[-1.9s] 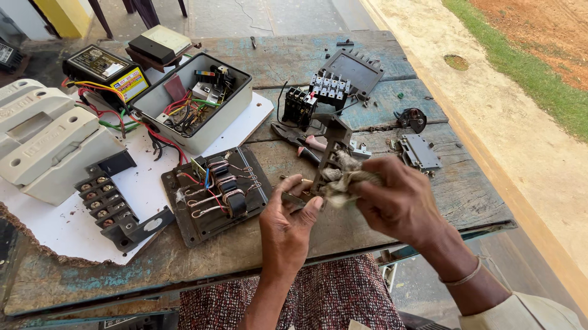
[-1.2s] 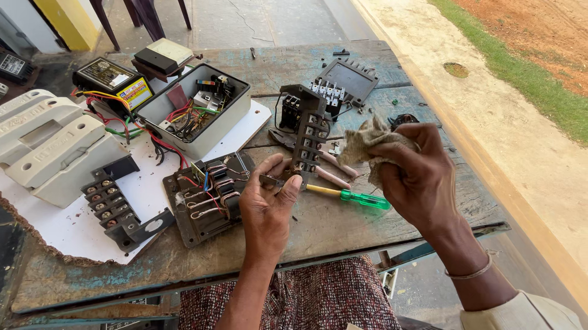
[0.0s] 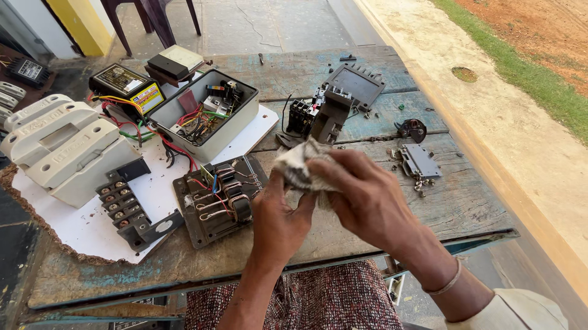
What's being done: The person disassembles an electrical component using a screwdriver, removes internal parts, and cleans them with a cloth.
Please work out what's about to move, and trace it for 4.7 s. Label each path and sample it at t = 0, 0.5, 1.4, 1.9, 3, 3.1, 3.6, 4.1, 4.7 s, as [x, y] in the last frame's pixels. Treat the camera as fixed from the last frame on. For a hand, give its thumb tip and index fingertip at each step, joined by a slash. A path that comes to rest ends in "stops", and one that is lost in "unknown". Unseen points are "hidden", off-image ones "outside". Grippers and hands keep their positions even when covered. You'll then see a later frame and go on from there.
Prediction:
black terminal block with brackets: [323, 128] [323, 131] [310, 127] [330, 137] [297, 155] [296, 152] [288, 154] [290, 155] [302, 158]
dirty gray cloth: [305, 167] [314, 162] [390, 109] [362, 142] [330, 131] [330, 149] [306, 131] [313, 135] [329, 164]
left hand: [318, 184]/[303, 158] [315, 185]/[297, 149] [307, 173]/[286, 138] [312, 197]/[290, 140] [272, 163]/[285, 158] [267, 164]/[285, 157] [269, 164]/[284, 158] [266, 164]/[281, 161] [276, 167]/[293, 163]
right hand: [332, 178]/[321, 160] [334, 180]/[327, 175] [398, 123]/[402, 87] [369, 120]/[367, 102] [336, 164]/[329, 135] [343, 162]/[340, 138] [314, 146]/[318, 129] [316, 139]/[315, 117] [340, 154]/[344, 136]

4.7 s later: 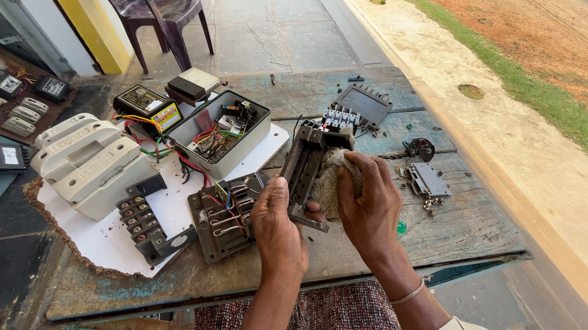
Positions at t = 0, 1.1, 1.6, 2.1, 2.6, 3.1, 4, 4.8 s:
black terminal block with brackets: [305, 172] [286, 175] [288, 166] [287, 170] [280, 160] [288, 164] [294, 149] [309, 152]
dirty gray cloth: [331, 179] [325, 173] [316, 185] [315, 193] [316, 198] [315, 208] [312, 227] [290, 204]
left hand: [279, 181]/[296, 178] [264, 183]/[279, 176] [258, 176]/[277, 172] [259, 179]/[275, 171] [250, 171]/[267, 164] [257, 170]/[270, 160] [260, 160]/[269, 153] [276, 160]/[290, 159]
right hand: [342, 169]/[346, 151] [345, 175]/[344, 156] [331, 182]/[324, 161] [327, 183]/[321, 167] [327, 200]/[315, 185] [328, 204]/[309, 193] [327, 214]/[304, 197] [298, 205]/[298, 187]

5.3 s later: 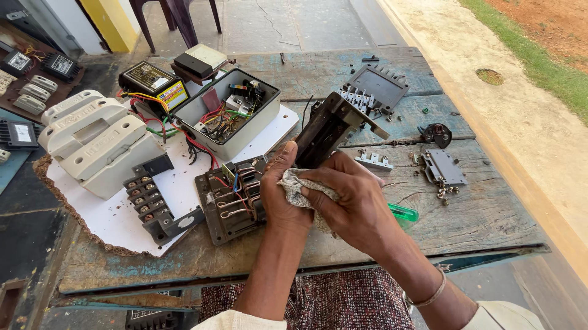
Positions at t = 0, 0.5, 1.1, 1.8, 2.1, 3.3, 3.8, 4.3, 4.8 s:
black terminal block with brackets: [323, 138] [327, 140] [319, 139] [318, 134] [319, 135] [324, 145] [332, 147] [331, 148] [324, 131]
dirty gray cloth: [301, 190] [334, 197] [338, 182] [323, 170] [337, 176] [315, 220] [322, 213] [317, 213] [296, 183]
left hand: [286, 145]/[293, 144] [295, 143]/[303, 137] [288, 145]/[298, 139] [284, 138]/[294, 129] [285, 141]/[293, 129] [285, 144]/[294, 136] [297, 147]/[306, 142] [295, 148]/[308, 143] [280, 136]/[291, 138]
right hand: [308, 194]/[305, 175] [319, 195]/[322, 183] [333, 176]/[341, 165] [319, 179]/[331, 166] [325, 186]/[336, 175] [314, 201]/[305, 188] [314, 201]/[311, 188] [315, 203]/[312, 189] [308, 205]/[301, 180]

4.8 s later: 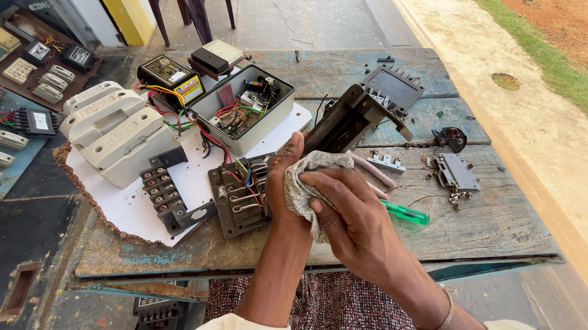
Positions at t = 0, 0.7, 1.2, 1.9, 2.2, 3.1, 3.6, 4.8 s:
black terminal block with brackets: [336, 133] [321, 143] [322, 148] [314, 162] [313, 153] [300, 187] [315, 165] [345, 141]
dirty gray cloth: [308, 183] [370, 173] [369, 164] [339, 160] [369, 117] [298, 143] [339, 147] [312, 174]
left hand: [292, 136]/[303, 139] [278, 145]/[293, 141] [283, 150]/[301, 145] [300, 161]/[308, 155] [286, 155]/[298, 150] [274, 163]/[298, 150] [281, 169]/[309, 160] [265, 147]/[310, 138]
right hand: [319, 206]/[313, 180] [373, 162]/[368, 149] [386, 159]/[398, 141] [365, 178]/[361, 165] [397, 137]/[398, 114] [323, 167]/[313, 143] [352, 123]/[347, 103] [327, 196]/[311, 183]

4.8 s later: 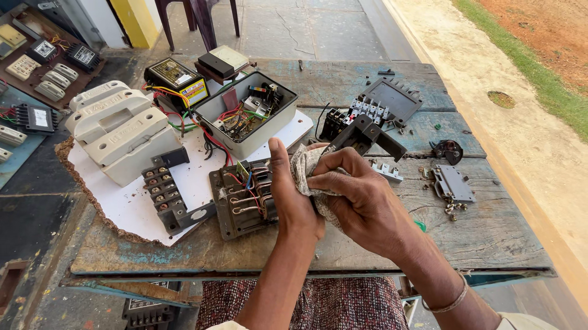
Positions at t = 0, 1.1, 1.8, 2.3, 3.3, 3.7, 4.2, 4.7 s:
black terminal block with brackets: [347, 145] [317, 151] [309, 146] [305, 143] [293, 140] [302, 141] [303, 141] [285, 136]
dirty gray cloth: [314, 176] [329, 174] [336, 167] [334, 171] [325, 204] [324, 218] [321, 212] [306, 194]
left hand: [268, 148]/[312, 142] [295, 149]/[302, 153] [290, 146]/[293, 139] [289, 147]/[291, 138] [269, 148]/[277, 135] [284, 150]/[289, 138] [278, 148]/[285, 134] [297, 157]/[274, 124]
right hand: [328, 198]/[313, 185] [332, 160]/[337, 150] [343, 159]/[342, 148] [342, 154]/[342, 143] [325, 181]/[323, 160] [297, 187]/[304, 177] [320, 178]/[324, 162] [313, 173]/[310, 159]

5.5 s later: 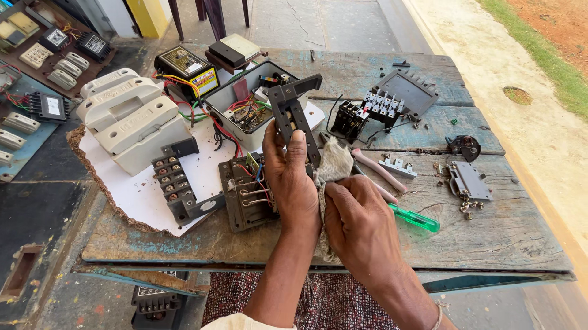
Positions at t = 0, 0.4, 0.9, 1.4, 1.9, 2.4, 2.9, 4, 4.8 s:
black terminal block with brackets: [296, 124] [296, 132] [298, 135] [301, 132] [312, 133] [301, 135] [306, 130] [303, 118] [337, 140]
dirty gray cloth: [331, 179] [361, 201] [331, 223] [330, 226] [331, 216] [330, 238] [326, 233] [325, 227] [360, 195]
green-handled screwdriver: [397, 212] [397, 212] [397, 212] [397, 212] [397, 212] [397, 212] [397, 212] [397, 212] [412, 179]
left hand: [296, 132]/[281, 115] [272, 135]/[284, 123] [286, 134]/[292, 121] [295, 138]/[293, 119] [305, 141]/[299, 117] [293, 137]/[289, 117] [300, 138]/[293, 116] [279, 117]/[304, 104] [331, 132]/[331, 123]
right hand: [327, 202]/[327, 185] [387, 172]/[389, 177] [323, 184]/[328, 172] [330, 191]/[329, 172] [328, 194]/[330, 177] [338, 209]/[339, 195] [322, 186]/[323, 172] [325, 199]/[326, 175] [421, 201]/[425, 199]

